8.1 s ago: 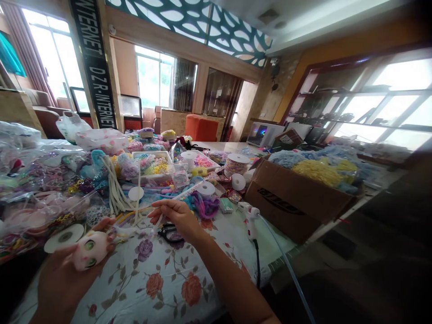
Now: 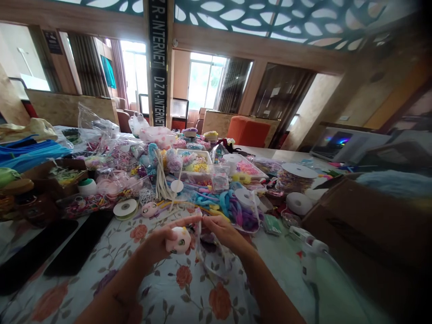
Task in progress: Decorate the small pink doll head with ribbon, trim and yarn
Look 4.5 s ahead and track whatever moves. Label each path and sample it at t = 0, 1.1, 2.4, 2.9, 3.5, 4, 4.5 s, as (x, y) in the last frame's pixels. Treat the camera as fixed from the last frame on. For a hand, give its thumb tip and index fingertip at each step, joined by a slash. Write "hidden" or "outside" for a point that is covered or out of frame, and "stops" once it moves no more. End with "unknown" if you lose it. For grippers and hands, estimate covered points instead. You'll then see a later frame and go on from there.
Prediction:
small pink doll head with green eyes: (179, 239) (180, 224) (185, 249) (155, 212) (160, 216) (177, 238) (179, 242)
sheer white trim with pastel dots: (200, 241) (207, 241) (201, 222) (198, 212) (200, 221) (200, 217) (199, 226)
left hand: (176, 237)/(199, 217) (179, 216)/(183, 210) (184, 246)/(203, 226) (154, 207)/(163, 191) (160, 209)/(169, 197) (174, 230)/(193, 212) (177, 232)/(192, 216)
right hand: (203, 215)/(194, 230) (209, 212)/(205, 220) (201, 219)/(204, 225) (223, 223)/(218, 219) (230, 228)/(243, 242) (195, 226)/(198, 207) (195, 225)/(194, 225)

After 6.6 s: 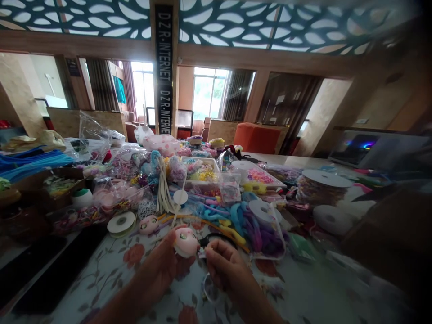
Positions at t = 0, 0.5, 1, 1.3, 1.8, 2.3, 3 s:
small pink doll head with green eyes: (185, 242) (187, 244) (193, 263) (198, 279) (165, 233) (186, 270) (182, 245)
sheer white trim with pastel dots: (205, 270) (209, 274) (209, 274) (211, 258) (210, 240) (205, 256) (209, 281)
left hand: (177, 232)/(183, 225) (185, 248)/(186, 223) (193, 271)/(196, 242) (197, 304)/(209, 252) (161, 241)/(170, 208) (180, 286)/(198, 244) (188, 262)/(186, 227)
right hand: (205, 247)/(210, 257) (203, 250)/(205, 256) (208, 243)/(212, 253) (211, 240)/(216, 250) (246, 275)/(240, 286) (203, 247)/(200, 230) (207, 247)/(212, 261)

